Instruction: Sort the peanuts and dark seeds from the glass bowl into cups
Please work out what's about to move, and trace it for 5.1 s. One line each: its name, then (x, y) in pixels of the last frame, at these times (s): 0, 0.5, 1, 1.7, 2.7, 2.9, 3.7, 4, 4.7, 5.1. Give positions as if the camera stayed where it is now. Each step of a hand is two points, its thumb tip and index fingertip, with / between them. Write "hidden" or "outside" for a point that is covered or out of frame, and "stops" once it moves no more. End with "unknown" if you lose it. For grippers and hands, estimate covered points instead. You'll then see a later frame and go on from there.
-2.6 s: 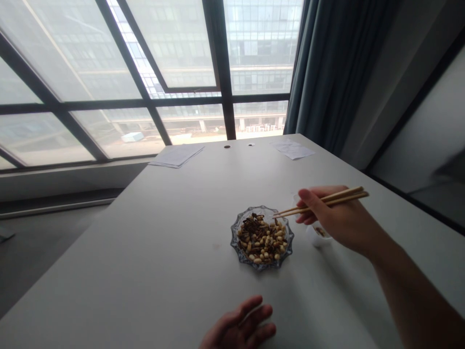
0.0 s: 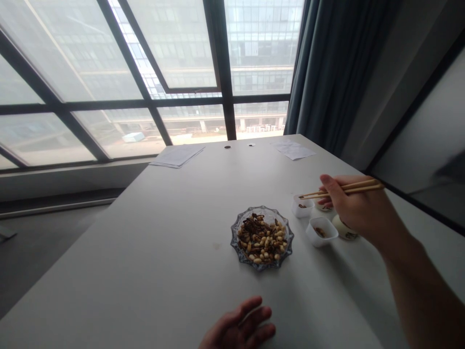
pair of wooden chopsticks: (344, 190) (320, 203) (304, 211) (343, 186) (297, 211) (315, 203) (363, 183) (387, 173) (331, 195) (295, 210)
right hand: (320, 179)/(319, 192) (297, 194)/(298, 208) (284, 202)/(290, 219) (322, 174)/(324, 188) (280, 203)/(290, 222) (296, 193)/(298, 207) unknown

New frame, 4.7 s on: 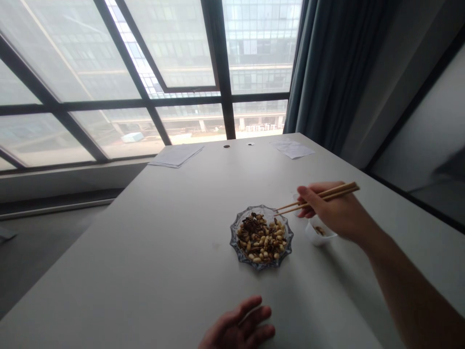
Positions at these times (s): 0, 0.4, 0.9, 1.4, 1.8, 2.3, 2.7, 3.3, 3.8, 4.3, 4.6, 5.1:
pair of wooden chopsticks: (320, 198) (285, 213) (356, 195) (361, 195) (289, 212) (304, 205) (384, 192) (312, 206) (284, 214) (339, 187) (336, 190) (283, 216)
small brown nut: hidden hidden hidden hidden hidden (265, 212) (316, 211) hidden hidden hidden hidden hidden
right hand: (297, 188)/(299, 202) (270, 207)/(278, 224) (325, 184)/(325, 199) (327, 187)/(328, 201) (273, 205)/(280, 221) (285, 196)/(287, 209) (348, 178)/(348, 196) (289, 197)/(293, 213) (269, 207)/(276, 225) (318, 175)/(318, 189) (311, 180)/(312, 194) (266, 210)/(273, 226)

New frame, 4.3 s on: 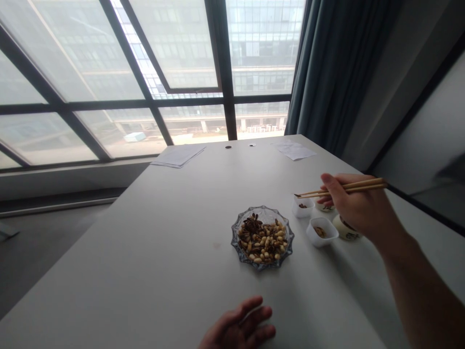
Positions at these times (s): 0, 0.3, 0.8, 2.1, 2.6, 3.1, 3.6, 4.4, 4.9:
pair of wooden chopsticks: (341, 189) (338, 191) (286, 216) (336, 194) (319, 203) (297, 217) (300, 214) (305, 211) (291, 217)
right hand: (320, 177)/(320, 190) (313, 181)/(314, 195) (269, 210)/(276, 226) (314, 181)/(314, 194) (297, 194)/(302, 209) (279, 209)/(290, 226) unknown

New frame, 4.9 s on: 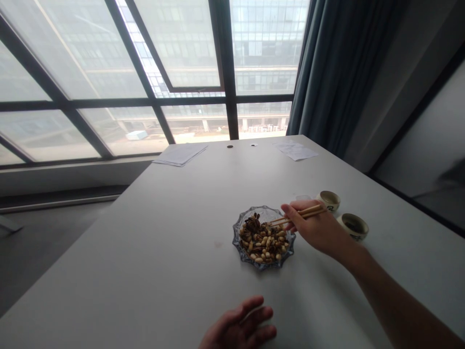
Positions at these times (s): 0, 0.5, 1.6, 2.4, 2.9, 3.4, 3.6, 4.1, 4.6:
pair of wooden chopsticks: (296, 216) (385, 186) (313, 211) (384, 205) (356, 205) (304, 221) (304, 219) (354, 191) (322, 208)
right hand: (282, 206)/(287, 223) (354, 171)/(351, 182) (292, 204)/(302, 220) (350, 192)/(356, 211) (324, 193)/(325, 209) (284, 213)/(294, 233) (286, 210)/(294, 229) (331, 180)/(332, 196) (301, 201)/(304, 215)

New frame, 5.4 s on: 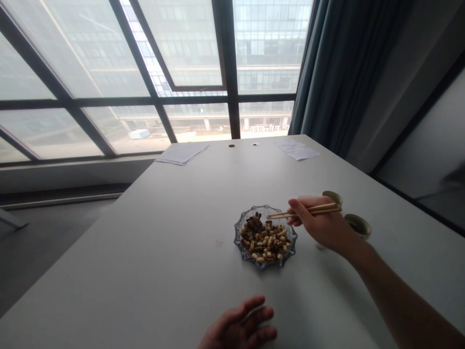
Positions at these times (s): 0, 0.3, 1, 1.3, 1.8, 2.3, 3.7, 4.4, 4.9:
pair of wooden chopsticks: (305, 211) (355, 192) (298, 217) (298, 216) (300, 214) (358, 190) (303, 216) (328, 205) (337, 201)
dark seed: hidden hidden hidden hidden (267, 219) (312, 192) hidden hidden hidden
right hand: (289, 202)/(289, 215) (330, 179)/(329, 192) (282, 211)/(290, 225) (282, 210)/(287, 223) (284, 204)/(286, 220) (335, 176)/(336, 192) (286, 210)/(294, 225) (306, 195)/(310, 211) (312, 190)/(316, 205)

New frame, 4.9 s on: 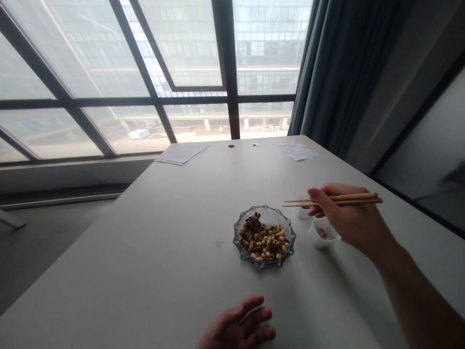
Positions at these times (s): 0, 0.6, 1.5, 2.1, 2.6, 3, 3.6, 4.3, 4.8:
pair of wooden chopsticks: (333, 201) (291, 217) (306, 211) (313, 211) (385, 206) (314, 216) (298, 219) (385, 182) (390, 194)
right hand: (308, 190)/(312, 205) (278, 207)/(278, 222) (288, 203)/(290, 217) (292, 201)/(295, 217) (349, 191)/(348, 206) (292, 207)/(301, 224) (280, 213)/(290, 230) (366, 169)/(364, 181) (359, 182)/(358, 192)

